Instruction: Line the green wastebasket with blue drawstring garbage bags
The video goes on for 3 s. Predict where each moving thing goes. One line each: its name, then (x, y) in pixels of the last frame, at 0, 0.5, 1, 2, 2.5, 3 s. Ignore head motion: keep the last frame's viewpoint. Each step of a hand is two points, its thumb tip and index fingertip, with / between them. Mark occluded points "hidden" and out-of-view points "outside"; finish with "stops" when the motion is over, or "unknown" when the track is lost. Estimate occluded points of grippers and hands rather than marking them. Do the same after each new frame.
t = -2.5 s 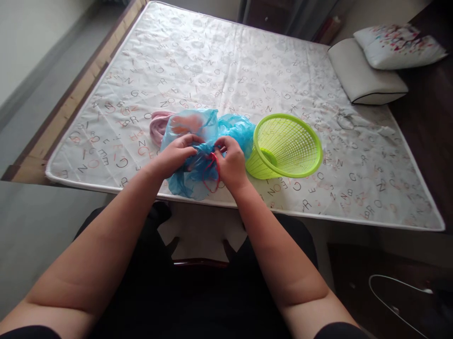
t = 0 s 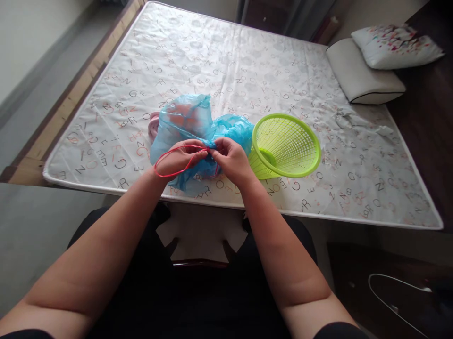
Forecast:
blue drawstring garbage bag: (184, 134) (194, 142) (200, 137) (196, 137) (205, 159) (198, 164)
left hand: (213, 154)/(207, 151) (195, 134)/(189, 137) (155, 112)/(155, 122) (162, 117)/(158, 119) (199, 170)/(192, 175) unknown
right hand: (208, 150)/(211, 149) (232, 147)/(232, 141) (245, 135)/(243, 131) (225, 152)/(220, 152) (220, 150)/(229, 138) (213, 146)/(216, 145)

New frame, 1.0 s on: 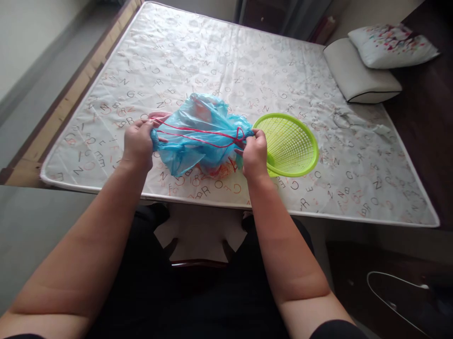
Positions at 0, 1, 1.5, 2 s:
blue drawstring garbage bag: (198, 137) (194, 138) (204, 160) (197, 164)
left hand: (153, 113)/(154, 123) (160, 118)/(157, 119) (197, 171)/(191, 176) unknown
right hand: (243, 135)/(241, 131) (223, 153)/(219, 152) (218, 150)/(228, 138) (212, 146)/(215, 145)

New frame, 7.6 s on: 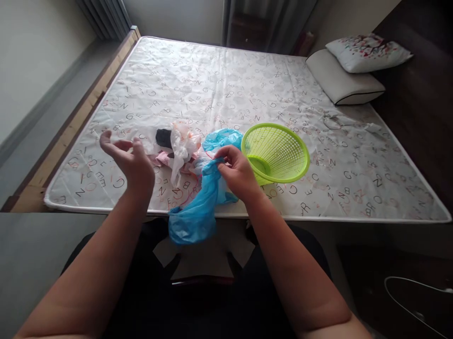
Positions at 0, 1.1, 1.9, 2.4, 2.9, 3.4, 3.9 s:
blue drawstring garbage bag: (198, 209) (215, 216) (210, 212) (211, 209) (211, 198) (213, 193) (221, 194)
right hand: (217, 164)/(215, 158) (208, 162)/(217, 169) (211, 163)/(219, 159) (221, 164)/(221, 153) (215, 174)/(219, 164) (234, 154)/(239, 158) (218, 165)/(229, 159)

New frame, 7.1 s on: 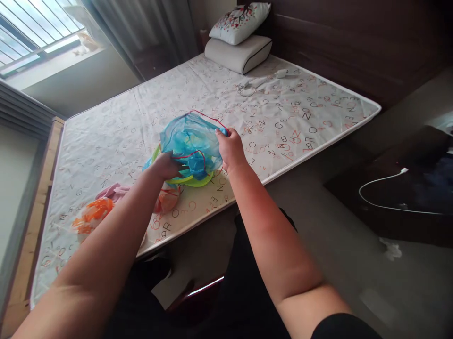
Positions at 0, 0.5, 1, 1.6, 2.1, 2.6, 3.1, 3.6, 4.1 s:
blue drawstring garbage bag: (191, 144) (183, 154) (173, 174) (177, 209) (176, 194) (176, 203) (174, 203) (177, 206) (170, 200)
green plastic wastebasket: (188, 168) (188, 168) (188, 168) (188, 168) (188, 168) (188, 168) (188, 168) (184, 208) (174, 199)
left hand: (178, 149)/(184, 155) (141, 159)/(137, 156) (149, 185)/(144, 186) (150, 214)/(151, 208) (144, 203)/(143, 198) (140, 198)/(138, 196) (140, 195)/(139, 194) (154, 199)/(159, 199) (151, 207)/(155, 203)
right hand: (215, 128)/(217, 133) (227, 133)/(229, 135) (203, 154)/(210, 150) (199, 185)/(202, 186) (201, 148)/(207, 153) (198, 176)/(202, 172) (193, 159)/(199, 162) (199, 172)/(203, 167) (193, 199)/(184, 198)

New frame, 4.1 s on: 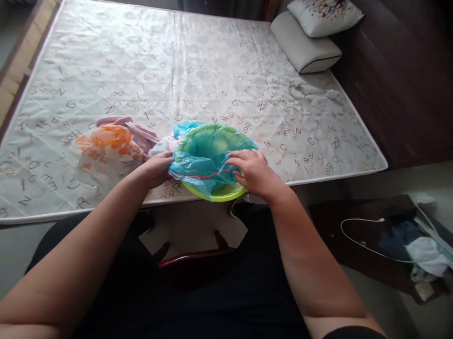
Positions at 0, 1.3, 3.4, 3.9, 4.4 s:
blue drawstring garbage bag: (185, 129) (185, 129) (185, 129) (165, 142) (140, 157)
white plastic bundle with dark contents: (164, 147) (164, 147) (170, 159) (89, 108) (19, 86)
left hand: (185, 160)/(187, 158) (193, 176)/(188, 170) (168, 166)/(159, 153) (88, 130)/(79, 115) (14, 99)/outside
right hand: (236, 171)/(225, 167) (247, 194)/(242, 191) (217, 159)/(218, 165) (252, 220)/(249, 220) (211, 219)/(206, 207)

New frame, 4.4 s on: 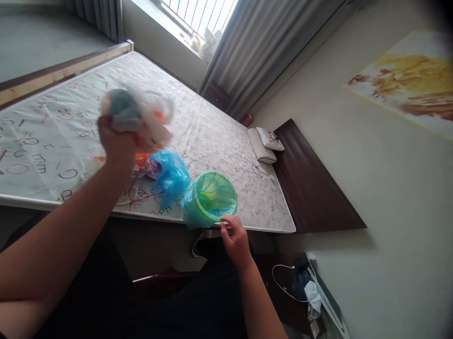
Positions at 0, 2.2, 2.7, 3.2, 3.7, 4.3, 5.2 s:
blue drawstring garbage bag: (210, 200) (207, 200) (195, 198) (189, 195) (192, 193) (196, 197) (201, 195)
green plastic wastebasket: (215, 197) (210, 198) (204, 195) (203, 195) (217, 196) (232, 201) (232, 201)
blue drawstring garbage bag: (170, 176) (188, 172) stops
white plastic bundle with dark contents: (136, 117) (215, 196) (209, 195) (212, 197) (228, 201) (240, 206) (240, 206)
left hand: (138, 125)/(124, 115) (195, 215)/(194, 218) (191, 214)/(195, 212) (180, 199)/(181, 201) (195, 188)/(191, 180) (211, 183)/(208, 179) (222, 185)/(214, 179)

